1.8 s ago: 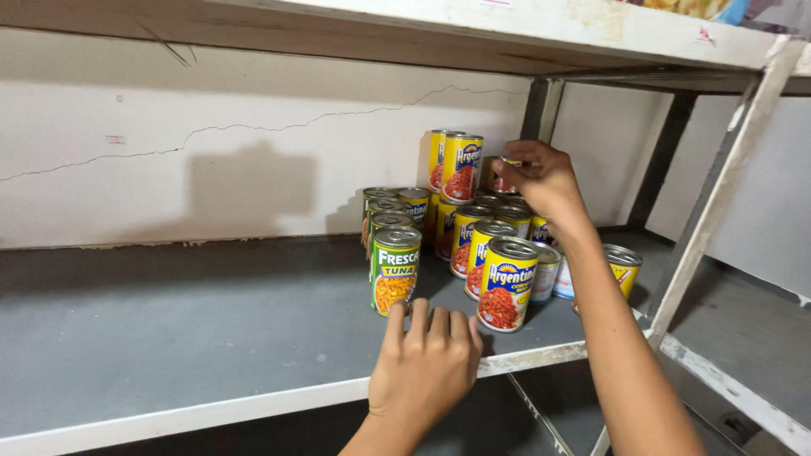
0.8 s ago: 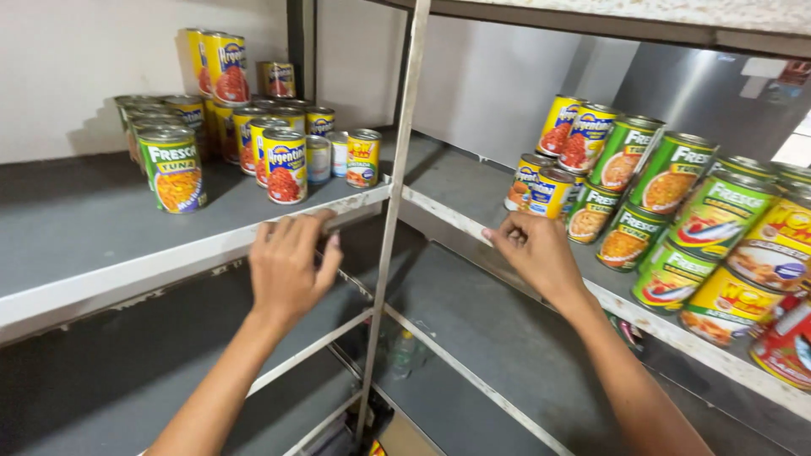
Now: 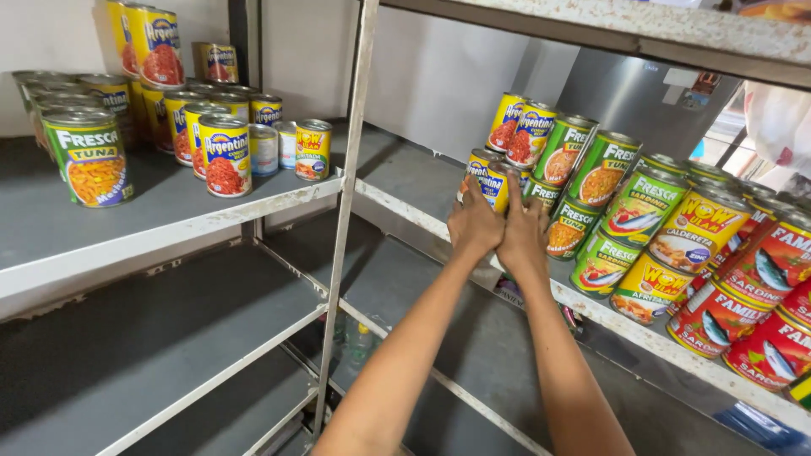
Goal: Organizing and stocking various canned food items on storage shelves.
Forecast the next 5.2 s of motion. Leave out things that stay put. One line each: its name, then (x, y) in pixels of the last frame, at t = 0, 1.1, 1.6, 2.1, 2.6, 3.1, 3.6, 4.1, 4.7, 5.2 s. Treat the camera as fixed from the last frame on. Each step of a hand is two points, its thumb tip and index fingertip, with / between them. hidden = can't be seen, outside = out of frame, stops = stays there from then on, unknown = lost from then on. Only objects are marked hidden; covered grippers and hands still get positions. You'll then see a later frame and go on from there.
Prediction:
yellow Argentina meat loaf can: (493, 190) (462, 180) (321, 175) (156, 157) (156, 157) (164, 167) (168, 153) (151, 136) (142, 125) (126, 119)
left hand: (499, 210)/(463, 173) (486, 201)/(450, 176) (352, 204)/(300, 159) (195, 177)/(131, 152) (168, 176)/(104, 170) (120, 196)/(96, 185) (139, 196)/(95, 173) (128, 191)/(105, 136) (131, 191)/(102, 137) (124, 188)/(103, 167)
right hand: (494, 218)/(512, 172) (499, 203)/(519, 179) (499, 213)/(503, 205) (491, 223)/(492, 215) (479, 212)/(480, 209) (175, 224)/(150, 196) (157, 196)/(148, 180) (146, 199)/(146, 152) (150, 181)/(142, 148) (143, 187)/(144, 165)

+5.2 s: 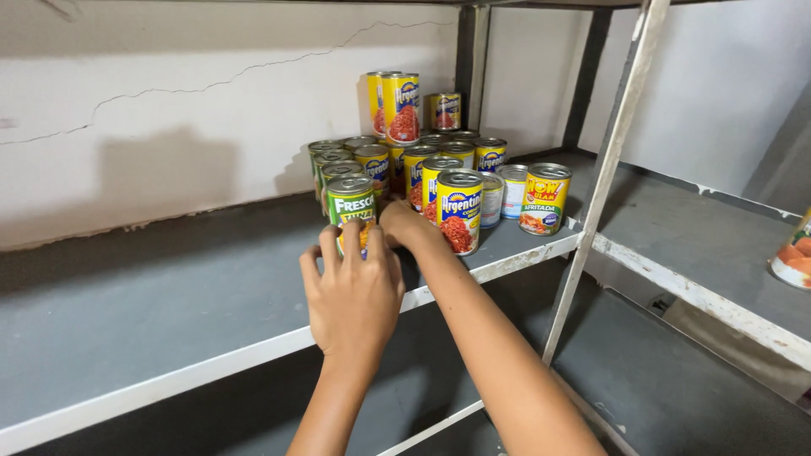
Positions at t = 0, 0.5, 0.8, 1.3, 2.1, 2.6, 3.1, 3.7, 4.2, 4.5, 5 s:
yellow Argentina tocino can: (796, 256) (796, 256) (796, 256) (796, 256) (794, 209) outside (683, 186) (402, 211) (401, 223) (398, 236) (399, 216)
left hand: (383, 254)/(369, 234) (392, 256)/(376, 259) (431, 294)/(401, 291) (578, 330)/(587, 279) (810, 234)/(761, 200) outside/(766, 207) (737, 225)/(637, 185) (414, 248)/(373, 211) (409, 246)/(378, 229) (357, 231)/(346, 225) (364, 237)/(327, 169)
right hand: (377, 231)/(378, 210) (435, 302)/(412, 289) (494, 358)/(457, 295) (801, 265)/(789, 226) outside outside outside (451, 304)/(416, 255) (436, 306)/(391, 254) (432, 305)/(386, 255) (418, 271)/(384, 235)

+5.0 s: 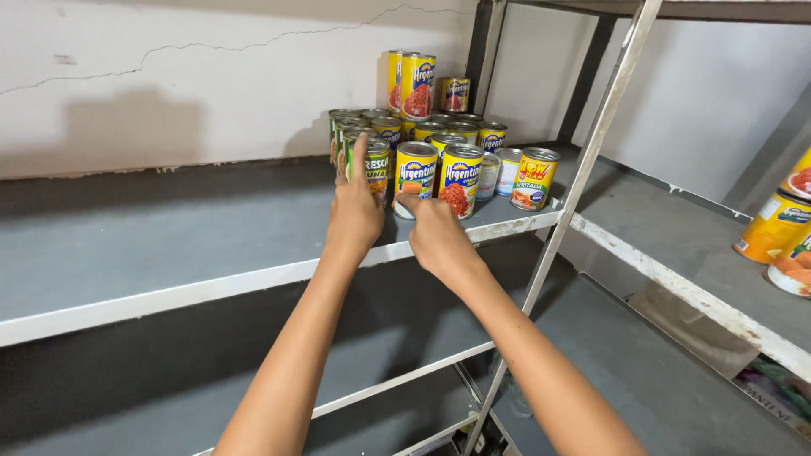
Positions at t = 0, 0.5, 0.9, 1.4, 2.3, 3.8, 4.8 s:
yellow Argentina tocino can: (414, 179) (401, 156) (396, 153) (397, 152) (406, 148) stops
left hand: (380, 196)/(357, 132) (377, 200)/(356, 131) (376, 204)/(353, 131) (372, 201)/(348, 129) (392, 212)/(382, 159) outside outside
right hand: (426, 225)/(399, 194) (409, 198)/(390, 174) (402, 202)/(396, 187) (406, 196)/(393, 182) (421, 230)/(419, 208) outside outside

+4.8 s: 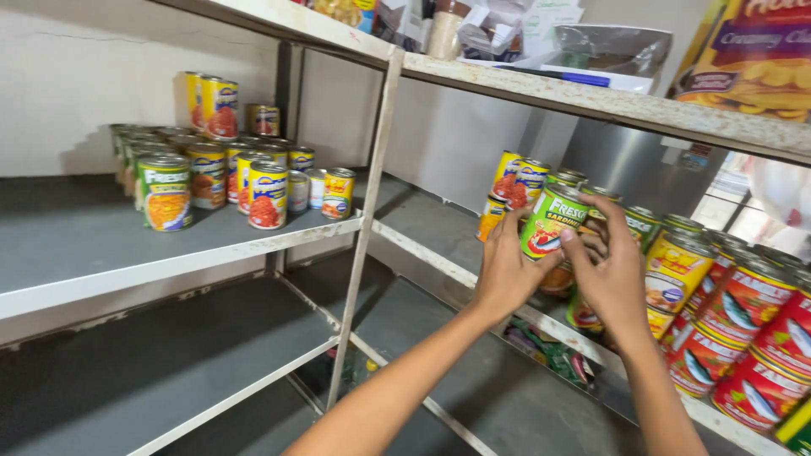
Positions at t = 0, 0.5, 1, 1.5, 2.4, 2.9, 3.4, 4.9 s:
green Fresca sardines can: (553, 223) (338, 240) (128, 197) (116, 194) (105, 170) (103, 160) (99, 150) (99, 150)
left hand: (562, 250)/(530, 208) (344, 265)/(324, 232) (144, 228)/(120, 209) (115, 220)/(96, 206) (119, 189)/(70, 165) (91, 173)/(78, 164) (90, 171)/(63, 162) (450, 339)/(450, 300)
right hand: (568, 233)/(583, 200) (336, 256)/(361, 201) (125, 223)/(154, 167) (152, 240)/(119, 223) (95, 247)/(89, 240) (80, 254)/(65, 240) (101, 216)/(90, 209) (581, 295)/(591, 265)

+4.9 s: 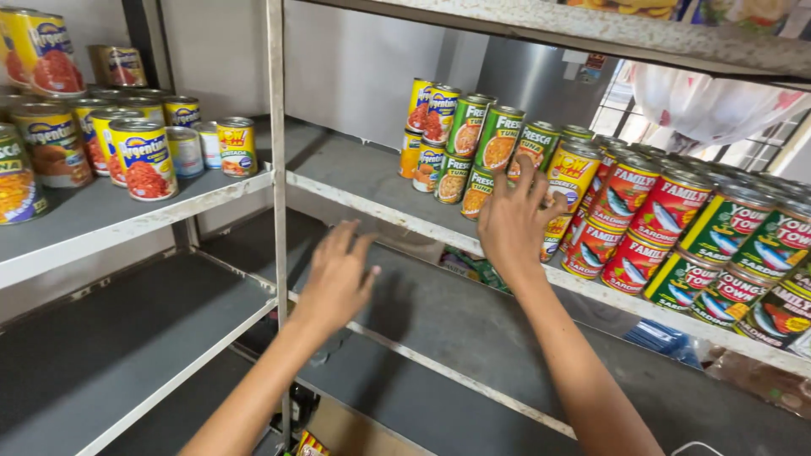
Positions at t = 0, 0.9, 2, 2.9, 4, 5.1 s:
green Fresca sardines can: hidden (510, 212) (259, 189) outside outside outside
left hand: (375, 270)/(369, 233) (516, 237)/(486, 205) (282, 211)/(249, 171) outside outside outside
right hand: (489, 205)/(495, 176) (526, 209)/(523, 194) (278, 171)/(283, 151) outside outside outside

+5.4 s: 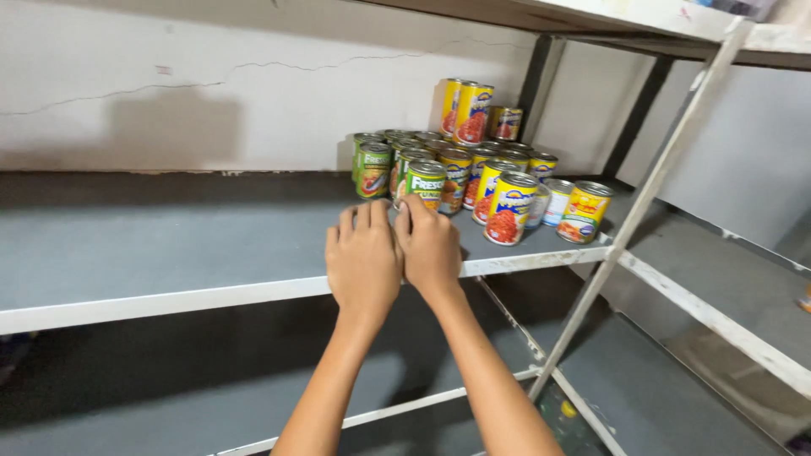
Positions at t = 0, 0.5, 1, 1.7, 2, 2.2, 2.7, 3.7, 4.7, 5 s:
yellow Wow Ulam afritada can: outside outside outside outside outside outside outside outside (401, 399) (255, 259)
yellow Wow Ulam caldereta can: hidden outside outside outside outside outside outside outside (520, 305) (423, 242)
left hand: (393, 221)/(378, 226) (391, 247)/(379, 257) (484, 261)/(486, 243) outside outside outside outside outside (415, 397)/(425, 360) (282, 267)/(246, 218)
right hand: (398, 209)/(399, 206) (419, 254)/(424, 252) outside unknown

